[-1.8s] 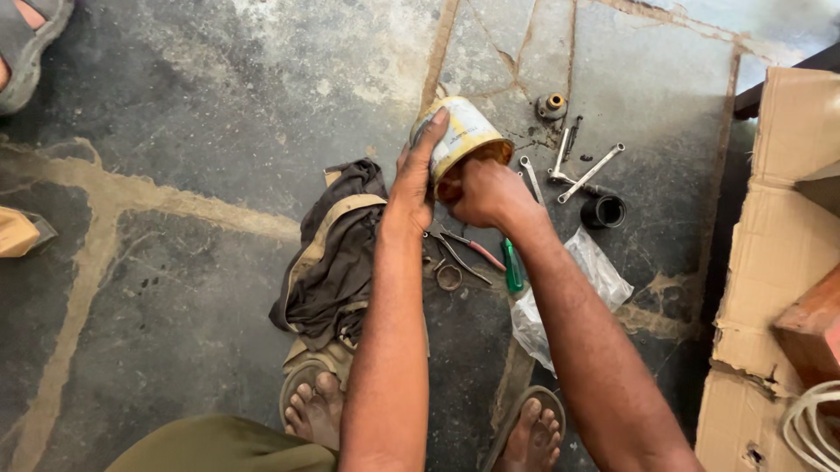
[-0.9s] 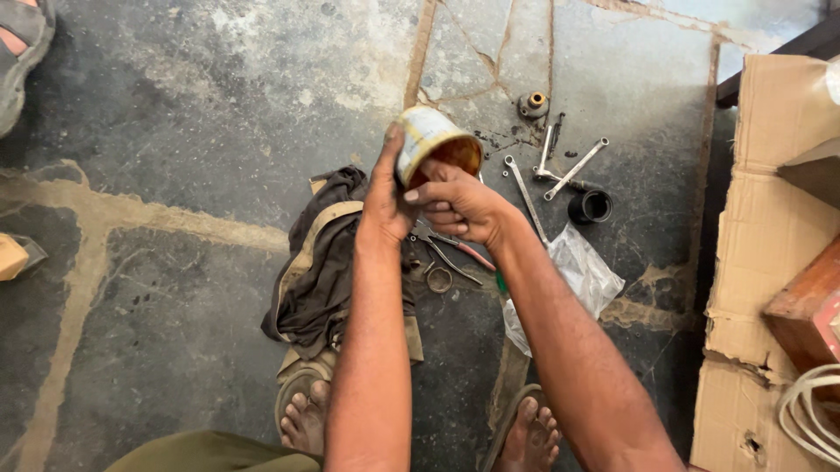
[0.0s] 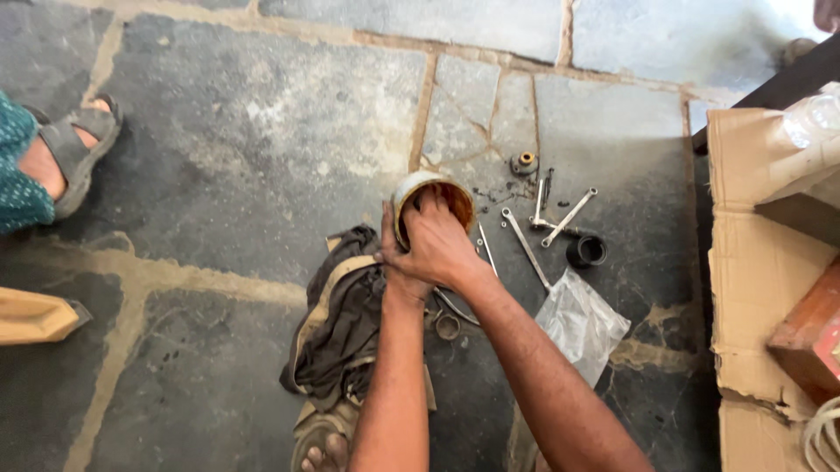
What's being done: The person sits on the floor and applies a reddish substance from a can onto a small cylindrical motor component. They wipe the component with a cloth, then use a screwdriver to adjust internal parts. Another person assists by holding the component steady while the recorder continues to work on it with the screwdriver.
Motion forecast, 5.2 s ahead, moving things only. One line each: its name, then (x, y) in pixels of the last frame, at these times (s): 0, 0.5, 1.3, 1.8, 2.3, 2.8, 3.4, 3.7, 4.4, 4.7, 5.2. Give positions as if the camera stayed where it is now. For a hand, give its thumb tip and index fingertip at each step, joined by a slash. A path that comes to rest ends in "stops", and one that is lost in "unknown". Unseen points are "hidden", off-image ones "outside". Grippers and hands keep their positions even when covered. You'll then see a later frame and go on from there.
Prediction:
can of red grease: (430, 208) (425, 211) (500, 283) (554, 316) (549, 325) stops
round motor end cap with brushes: hidden hidden (457, 261) (457, 261) (457, 261) (470, 260) (494, 246) (493, 243) (497, 261) stops
left hand: (382, 202)/(415, 175) (381, 205)/(416, 181) (471, 240)/(511, 252) (526, 280)/(529, 311) (471, 277)/(435, 247) (485, 269)/(454, 239) (510, 261)/(483, 224) (506, 260)/(481, 222) (510, 279)/(492, 238) (511, 271)/(495, 234) (512, 277)/(499, 234)
right hand: (383, 261)/(410, 212) (370, 262)/(412, 211) (540, 244)/(529, 221) (561, 299)/(548, 278) (553, 294)/(538, 266) (531, 287)/(513, 263) (534, 275)/(501, 243) (532, 274)/(496, 241) (525, 275)/(510, 266) (528, 274)/(510, 245) (534, 271)/(509, 262)

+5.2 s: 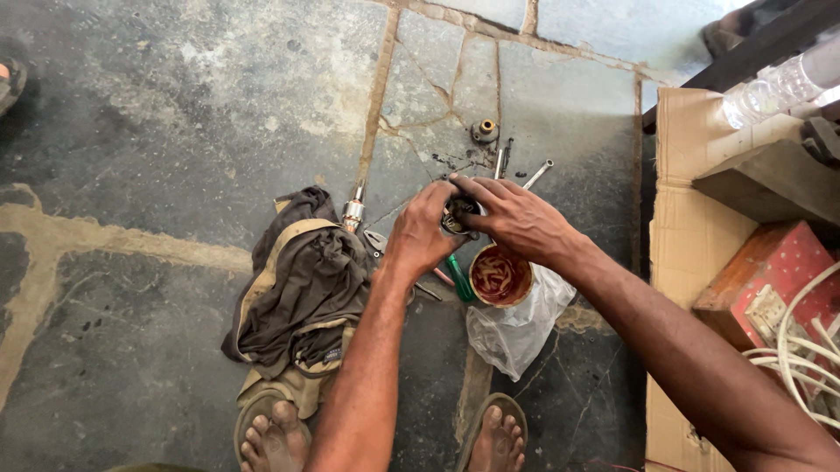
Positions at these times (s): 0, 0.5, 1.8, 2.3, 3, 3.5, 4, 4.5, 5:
round motor end cap with brushes: (459, 215) (454, 203) (443, 210) (429, 234) stops
dark grey and tan cloth: (302, 294) (302, 294) (302, 294) (302, 294) (302, 294) (301, 288) (319, 289) (309, 294) (282, 301)
left hand: (467, 232)/(456, 190) (466, 219)/(445, 179) (454, 222)/(430, 191) (437, 247)/(420, 211) (295, 221)/(283, 200) (278, 217)/(280, 224) (268, 268)/(283, 279) (251, 278)/(272, 286) (200, 261)/(238, 255)
right hand: (488, 228)/(465, 218) (489, 233)/(463, 200) (489, 231)/(456, 203) (496, 218)/(471, 173) (427, 173)/(455, 130) (337, 274)/(331, 230) (263, 298)/(257, 286) (281, 342)/(279, 335) (302, 330)/(305, 311)

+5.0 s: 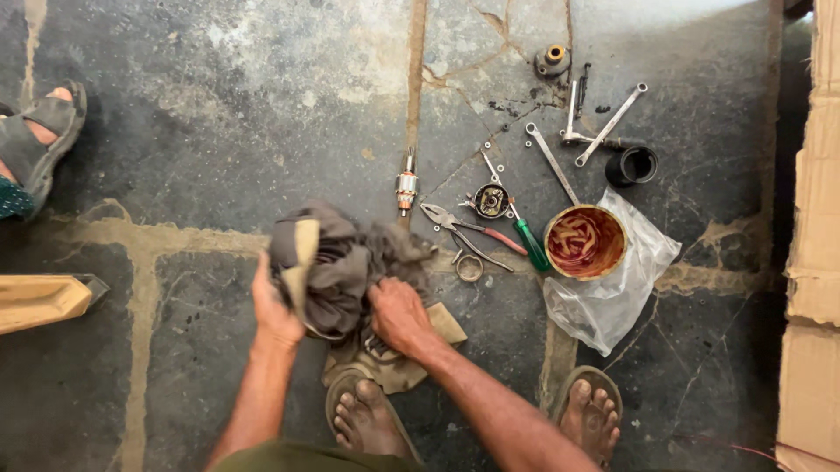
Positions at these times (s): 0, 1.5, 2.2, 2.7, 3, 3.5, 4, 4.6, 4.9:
can of red grease: (584, 241) (584, 241) (584, 241) (584, 241) (584, 241) (584, 241) (584, 241) (618, 206) (596, 202)
dark grey and tan cloth: (344, 282) (326, 297) (341, 310) (357, 348) (359, 337) (367, 333) (360, 327) (361, 304) (361, 304)
left hand: (265, 247)/(299, 235) (354, 274)/(328, 251) (356, 291)/(345, 273) (409, 358)/(413, 314) (404, 346)/(396, 331) (410, 331)/(403, 319) (406, 319)/(391, 305) (447, 211)/(457, 180) (494, 227)/(473, 165)
right hand: (369, 301)/(370, 283) (503, 189)/(485, 175) (396, 339)/(377, 297) (415, 351)/(403, 350) (417, 351)/(407, 348) (506, 333)/(522, 302) (587, 283)/(659, 225) (576, 245)/(673, 204) (558, 240)/(643, 201)

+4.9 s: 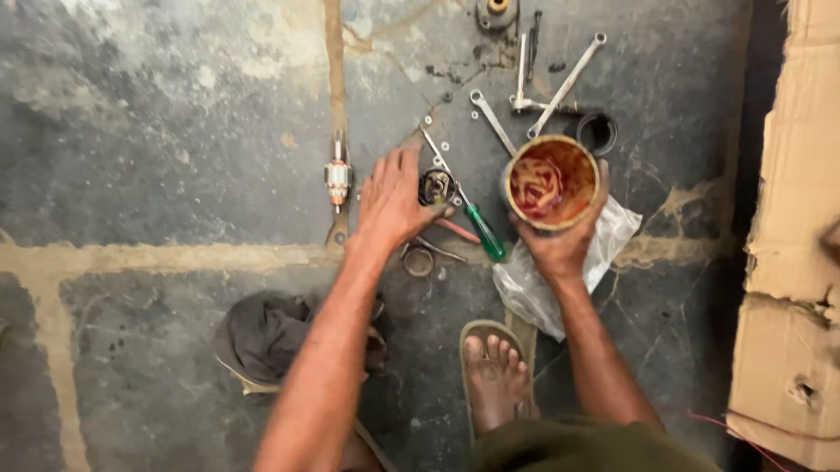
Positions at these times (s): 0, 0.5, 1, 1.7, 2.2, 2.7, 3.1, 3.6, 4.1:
can of red grease: (551, 184) (683, 172) (669, 164) stops
round motor end cap with brushes: (437, 187) (438, 190) (407, 182) (408, 191) (417, 192) (409, 189) stops
left hand: (447, 211)/(417, 144) (449, 210)/(424, 166) (428, 198)/(394, 160) (424, 206)/(395, 165) (431, 212)/(402, 167) (441, 217)/(400, 182) (457, 220)/(452, 198) stops
right hand: (516, 219)/(604, 172) (631, 180)/(731, 192) (517, 258)/(559, 227) (502, 168)/(484, 147) (512, 180)/(498, 159) (475, 211)/(487, 180) (475, 212)/(494, 171) (475, 214)/(499, 169) (476, 215)/(501, 169)

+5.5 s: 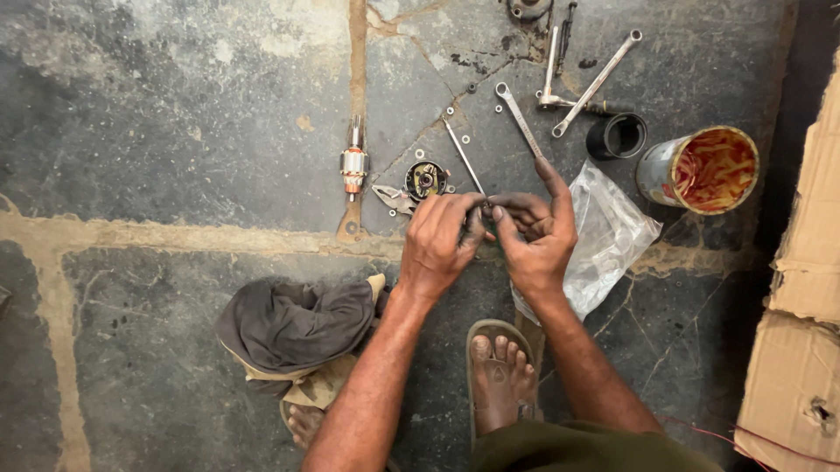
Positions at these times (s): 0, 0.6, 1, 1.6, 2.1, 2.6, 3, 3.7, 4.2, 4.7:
round motor end cap with brushes: (425, 180) (425, 180) (425, 180) (425, 180) (425, 180) (425, 180) (425, 180) (425, 180) (430, 179) (472, 200)
dark grey and tan cloth: (295, 332) (295, 332) (295, 332) (295, 332) (318, 335) (315, 325) (315, 324) (337, 317) stops
green-handled screwdriver: (480, 190) (480, 190) (480, 190) (480, 190) (480, 190) (480, 190) (480, 190) (480, 181) (492, 186) (477, 162)
left hand: (485, 216)/(475, 196) (476, 222)/(475, 200) (452, 221)/(455, 199) (380, 281)/(377, 256) (363, 298)/(367, 285) (381, 275)/(368, 263) (390, 269)/(377, 257) (416, 223)/(400, 154) (439, 204)/(413, 142) (482, 221)/(450, 166)
right hand: (497, 210)/(543, 162) (495, 212)/(533, 169) (478, 209)/(499, 181) (477, 211)/(478, 182) (479, 205)/(496, 174) (403, 286)/(382, 265) (398, 284)/(392, 271) (476, 228)/(469, 211) (492, 225)/(491, 209) (494, 218)/(495, 199)

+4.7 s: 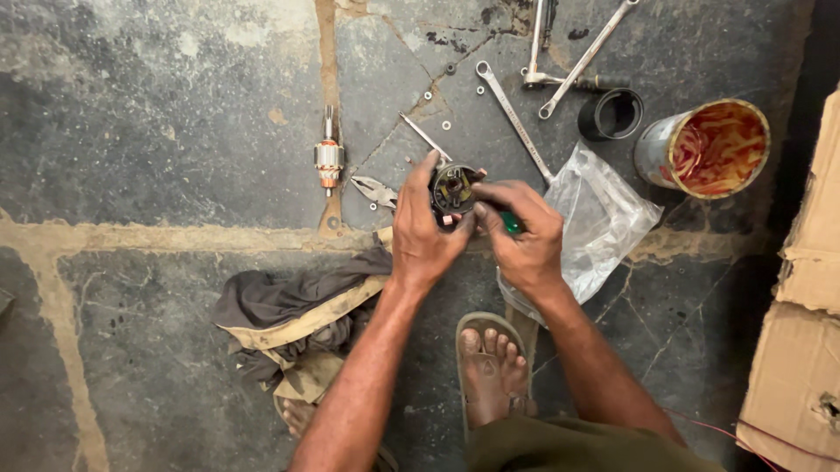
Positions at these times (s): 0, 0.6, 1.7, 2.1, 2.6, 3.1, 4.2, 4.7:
round motor end cap with brushes: (454, 189) (469, 192) (454, 175) (461, 173) (474, 179) (473, 178) (466, 183) (474, 191)
left hand: (470, 209)/(430, 153) (463, 207)/(444, 156) (468, 203)/(444, 165) (465, 205)/(450, 165) (479, 213)/(467, 175) (480, 214)/(469, 179) (466, 219)/(457, 178) (471, 229)/(467, 190)

